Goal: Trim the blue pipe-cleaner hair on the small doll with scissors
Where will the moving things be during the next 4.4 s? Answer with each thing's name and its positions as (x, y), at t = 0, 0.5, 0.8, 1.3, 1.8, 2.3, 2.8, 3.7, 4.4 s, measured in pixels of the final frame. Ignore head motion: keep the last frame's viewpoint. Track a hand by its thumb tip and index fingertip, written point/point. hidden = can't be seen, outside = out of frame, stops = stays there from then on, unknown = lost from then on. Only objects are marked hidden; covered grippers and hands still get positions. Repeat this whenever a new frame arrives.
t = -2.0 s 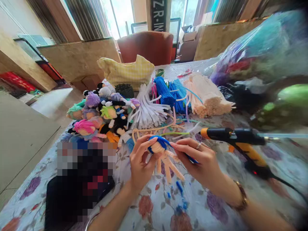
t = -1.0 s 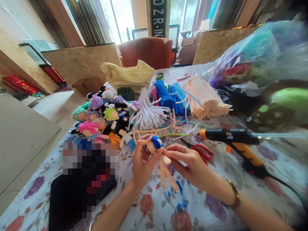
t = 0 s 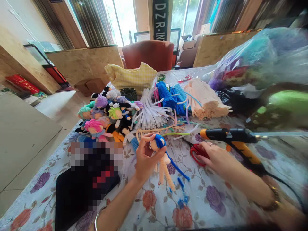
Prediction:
small peach pipe-cleaner doll with blue hair: (162, 158) (162, 160) (161, 161) (160, 159) (160, 159) (161, 159) (161, 158) (155, 154) (156, 154)
red-handled scissors: (195, 150) (195, 149) (194, 155) (189, 153) (187, 151) (186, 151) (186, 149) (175, 150) (176, 150)
long blue pipe cleaner: (177, 168) (176, 170) (175, 172) (175, 171) (174, 171) (175, 172) (179, 162) (166, 161) (154, 159)
left hand: (165, 147)/(155, 142) (166, 149)/(158, 140) (167, 150)/(159, 140) (165, 147)/(157, 139) (166, 148)/(157, 140) (167, 148)/(158, 139) (166, 148)/(159, 137) (157, 140)/(156, 133) (161, 152)/(170, 144)
right hand: (200, 154)/(198, 152) (195, 153)/(194, 155) (189, 158)/(195, 161) (184, 155)/(192, 160) (184, 154)/(193, 158) (182, 153)/(193, 157) (183, 153)/(190, 156) (174, 147)/(175, 160) (177, 160)/(175, 163)

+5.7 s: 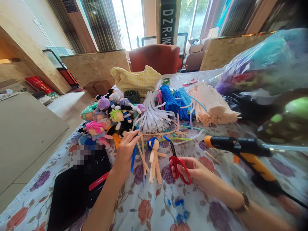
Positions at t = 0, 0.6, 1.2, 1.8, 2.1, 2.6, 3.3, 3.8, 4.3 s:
red-handled scissors: (177, 161) (176, 164) (178, 167) (179, 172) (180, 172) (182, 167) (181, 169) stops
long blue pipe cleaner: (134, 156) (139, 143) stops
short blue pipe-cleaner piece: (166, 138) (159, 148) (160, 152) (160, 151) (161, 152) (161, 149) (167, 151) stops
left hand: (137, 139)/(145, 137) (155, 141)/(163, 148) (158, 147)/(157, 144) (159, 150)/(157, 150) (160, 150)/(156, 153) (159, 146)/(156, 151) (164, 150)/(159, 155) stops
right hand: (176, 167)/(171, 172) (177, 170)/(172, 165) (176, 172)/(174, 171) (179, 176)/(179, 183) (181, 175)/(180, 185) (181, 166)/(188, 184) (175, 169)/(181, 177) stops

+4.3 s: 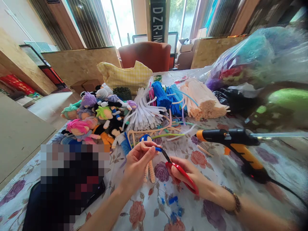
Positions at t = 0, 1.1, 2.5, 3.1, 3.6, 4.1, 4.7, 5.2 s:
right hand: (167, 168)/(175, 175) (167, 168)/(176, 174) (166, 173)/(181, 173) (166, 176)/(182, 175) stops

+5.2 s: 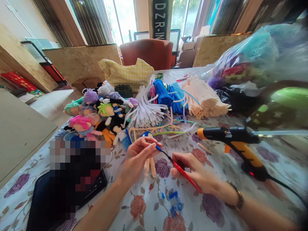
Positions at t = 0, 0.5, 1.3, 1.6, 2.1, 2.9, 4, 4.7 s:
right hand: (167, 171)/(182, 172) (166, 170)/(183, 172) (164, 172)/(182, 172) (164, 172)/(183, 172) (172, 164)/(183, 172) (171, 165)/(179, 172) stops

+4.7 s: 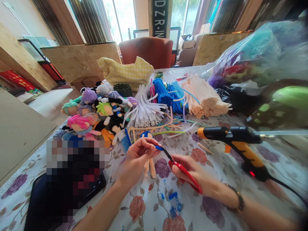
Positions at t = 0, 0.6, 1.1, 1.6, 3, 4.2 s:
red-handled scissors: (176, 165) (176, 164) (178, 160) (181, 152) (182, 154) (176, 166)
short blue pipe-cleaner piece: (159, 148) (159, 148) (160, 148) (168, 158) (167, 157) (157, 149)
left hand: (157, 146)/(151, 152) (156, 145)/(151, 152) (156, 146)/(152, 151) (166, 155)/(163, 158) (165, 153)/(165, 157) (152, 146)/(154, 150)
right hand: (169, 167)/(178, 173) (168, 169)/(179, 173) (172, 160)/(180, 171) (170, 156)/(171, 156) (168, 158)/(174, 160) (165, 171)/(175, 175)

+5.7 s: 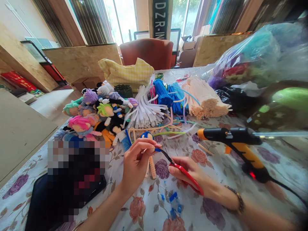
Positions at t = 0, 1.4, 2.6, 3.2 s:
red-handled scissors: (177, 167) (176, 166) (175, 164) (188, 167)
left hand: (153, 147)/(156, 152) (152, 146)/(153, 151) (153, 147)/(152, 153) (175, 170)/(178, 174)
right hand: (166, 172)/(177, 177) (165, 166)/(175, 175) (170, 162)/(177, 173) (172, 174)/(177, 169)

